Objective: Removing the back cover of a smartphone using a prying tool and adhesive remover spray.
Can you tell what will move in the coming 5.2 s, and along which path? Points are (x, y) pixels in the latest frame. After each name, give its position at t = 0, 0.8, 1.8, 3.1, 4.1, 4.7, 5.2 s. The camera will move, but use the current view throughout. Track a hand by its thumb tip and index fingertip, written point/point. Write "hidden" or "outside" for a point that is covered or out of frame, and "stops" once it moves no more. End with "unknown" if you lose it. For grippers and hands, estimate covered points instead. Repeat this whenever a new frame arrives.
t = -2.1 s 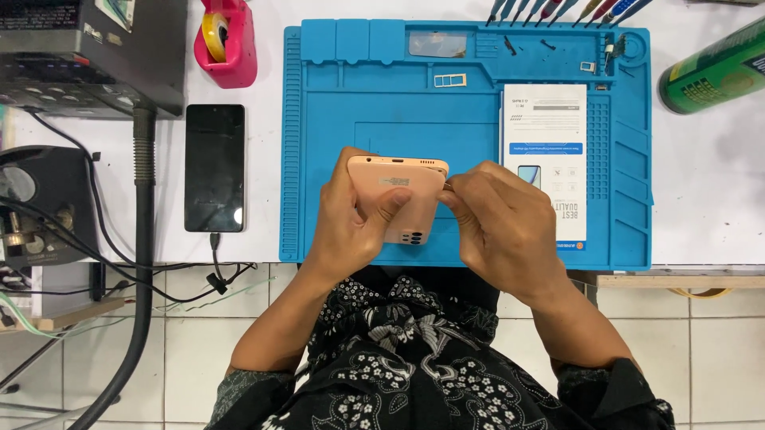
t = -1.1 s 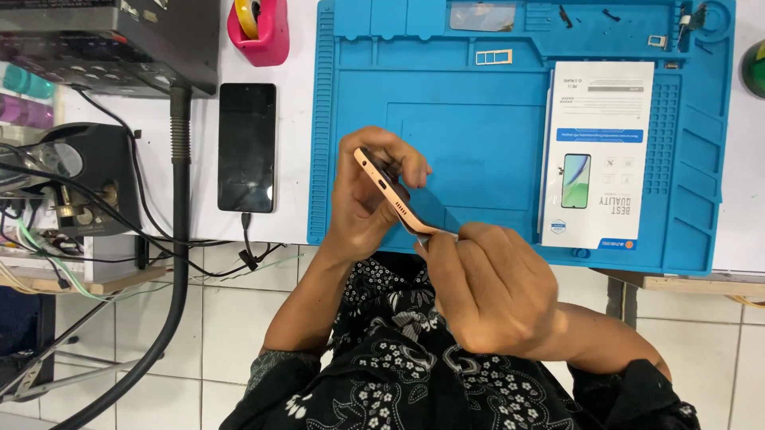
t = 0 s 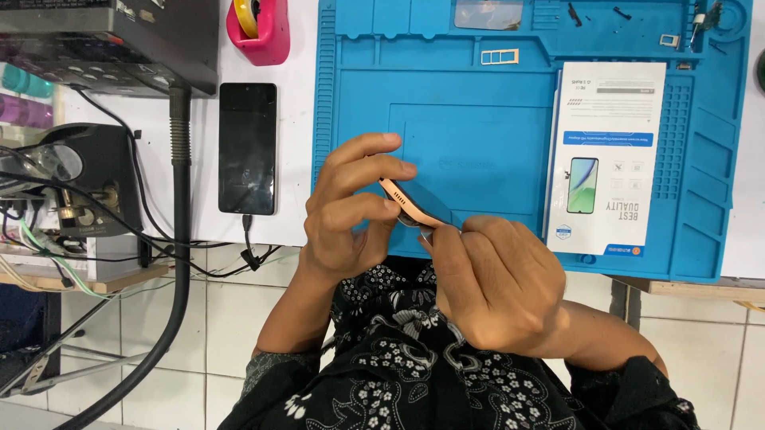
peach smartphone: (409, 205) (413, 208) (421, 207) (491, 219) (462, 185) (482, 180) (476, 191)
thin metal prying pick: (427, 236) (449, 235) (473, 238) (593, 243) hidden hidden hidden
left hand: (392, 203)/(386, 207) (397, 201)/(391, 212) (397, 188)/(399, 211) (479, 199)/(484, 224) (435, 167)/(444, 164) (489, 205)/(472, 121) (488, 214)/(476, 104)
right hand: (430, 234)/(444, 237) (453, 236)/(461, 237) (473, 234)/(482, 234) (612, 239)/(614, 238) (473, 173)/(419, 148) (508, 202)/(483, 236) (497, 238)/(490, 201)

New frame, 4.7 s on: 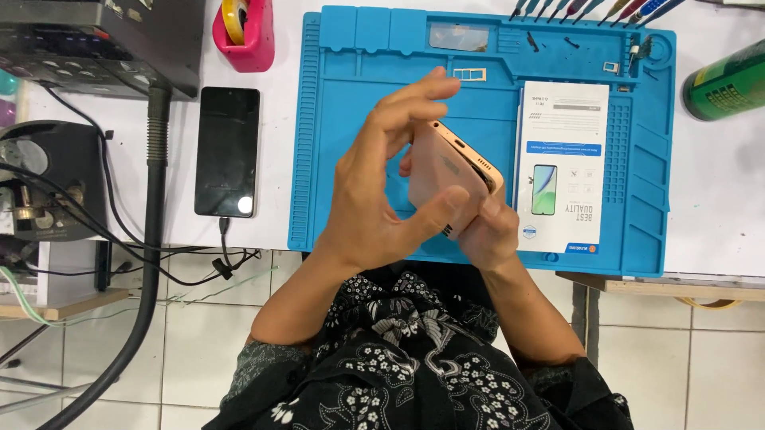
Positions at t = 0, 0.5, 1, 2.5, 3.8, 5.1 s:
peach smartphone: (452, 177) (447, 187) (444, 186) (440, 213) (452, 193) (456, 175)
left hand: (459, 187)/(443, 113) (458, 202)/(445, 102) (462, 203)/(444, 110) (441, 224)/(448, 152) (475, 131)/(469, 87) (476, 198)/(482, 115)
right hand: (475, 201)/(454, 235) (466, 235)/(459, 200) (457, 205)/(414, 174) (416, 199)/(412, 196) (463, 197)/(473, 126) (476, 199)/(494, 135)

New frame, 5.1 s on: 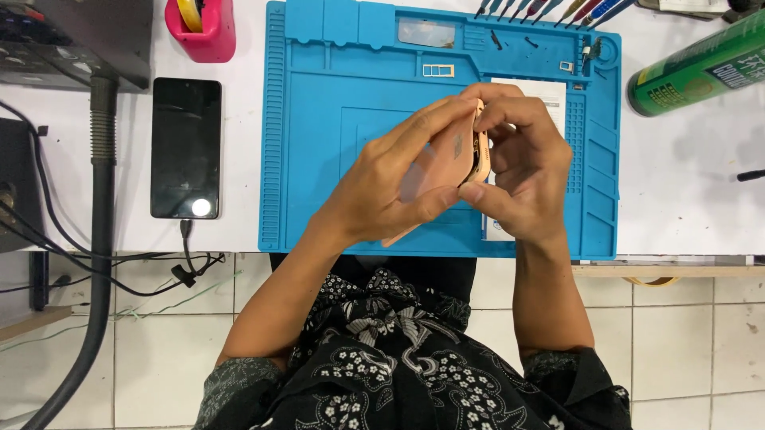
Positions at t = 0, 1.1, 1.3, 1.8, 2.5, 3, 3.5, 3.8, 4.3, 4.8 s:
peach smartphone: (445, 165) (498, 162) (500, 161) (458, 184) (439, 173) (415, 180) (416, 184) (418, 184) (420, 177) (446, 174)
green spray can: (702, 69) (702, 69) (702, 69) (756, 47) outside (518, 273) (512, 272) (511, 263) (670, 246) (740, 150)
left hand: (463, 188)/(468, 106) (481, 172)/(503, 118) (499, 166)/(511, 139) (467, 183)/(470, 154) (452, 175)/(443, 153) (405, 203)/(412, 154) (406, 204)/(412, 155) (403, 208)/(415, 156) (406, 203)/(418, 149) (438, 190)/(444, 145)
right hand: (466, 188)/(481, 126) (530, 179)/(571, 97) (749, 89)/outside outside (681, 236)/outside (476, 275)/(486, 197) (466, 270)/(469, 191) (465, 257)/(470, 182) (658, 252)/(759, 157) (722, 118)/outside

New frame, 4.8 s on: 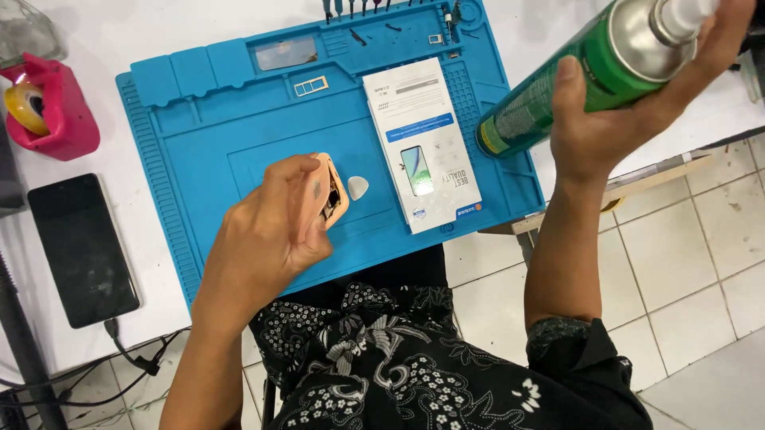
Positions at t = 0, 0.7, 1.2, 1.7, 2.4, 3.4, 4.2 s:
peach smartphone: (323, 197) (312, 203) (315, 211) (325, 222) (325, 225) (313, 233) (303, 235)
green spray can: (586, 81) (496, 122) stops
left hand: (320, 215)/(310, 170) (333, 250)/(304, 169) (321, 233)/(309, 173) (321, 242)/(323, 181) (321, 253)/(329, 179) (315, 259)/(294, 203) (320, 279)/(286, 217)
right hand: (566, 53)/(728, 16) (337, 265)/(347, 138) (291, 274)/(295, 152) (288, 271)/(294, 167) (281, 277)/(293, 174) (293, 282)/(302, 176) (314, 272)/(296, 181)

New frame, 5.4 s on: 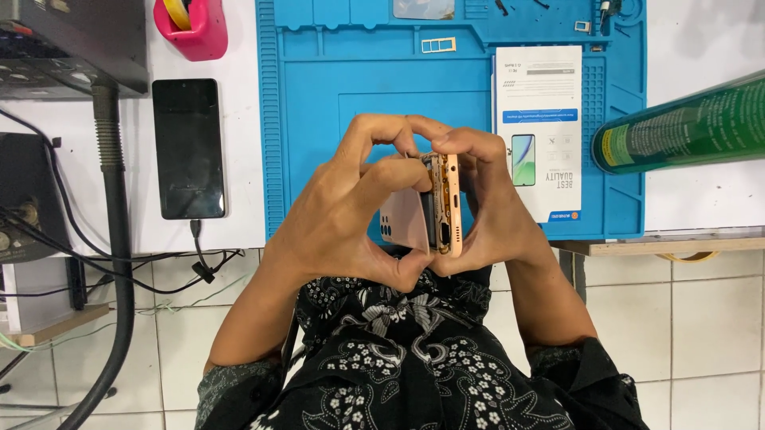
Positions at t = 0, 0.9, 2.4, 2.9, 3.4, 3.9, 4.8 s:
peach smartphone: (430, 205) (433, 212) (412, 213) (418, 213) (419, 211) (417, 211) (423, 206)
left hand: (433, 251)/(425, 177) (438, 255)/(440, 159) (424, 258)/(394, 175) (429, 258)/(395, 180) (427, 262)/(404, 169) (428, 253)/(395, 171) (429, 255)/(397, 168)
right hand: (419, 251)/(444, 151) (432, 275)/(439, 156) (412, 265)/(410, 154) (417, 265)/(418, 157) (419, 267)/(424, 157) (414, 264)/(420, 158) (414, 259)/(427, 154)

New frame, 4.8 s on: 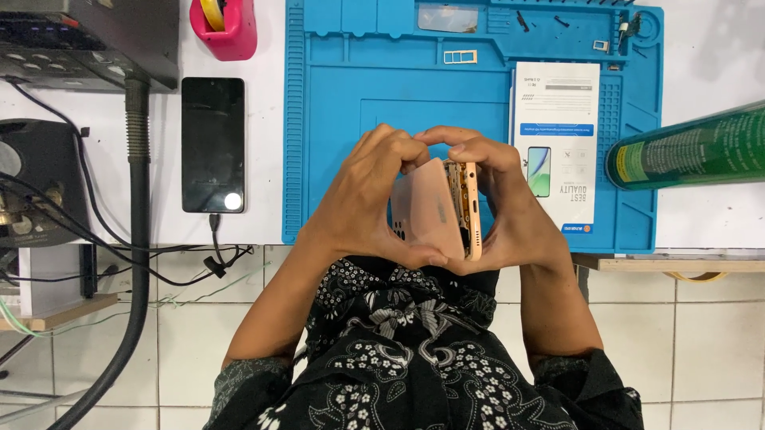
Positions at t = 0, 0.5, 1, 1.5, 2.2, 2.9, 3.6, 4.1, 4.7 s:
peach smartphone: (445, 210) (443, 217) (432, 231) (449, 217) (445, 185) (442, 187) (440, 190) (447, 190) (450, 186)
left hand: (448, 258)/(420, 172) (444, 268)/(414, 180) (430, 276)/(405, 195) (422, 234)/(419, 173) (448, 239)/(428, 211) (436, 226)/(426, 198) (433, 228)/(429, 203) (430, 229)/(432, 199) (423, 229)/(428, 195)
right hand: (433, 261)/(454, 160) (434, 266)/(457, 170) (430, 283)/(434, 180) (438, 276)/(475, 166) (431, 252)/(452, 129) (428, 236)/(452, 132) (426, 239)/(448, 132) (436, 235)/(456, 129) (437, 234)/(457, 127)

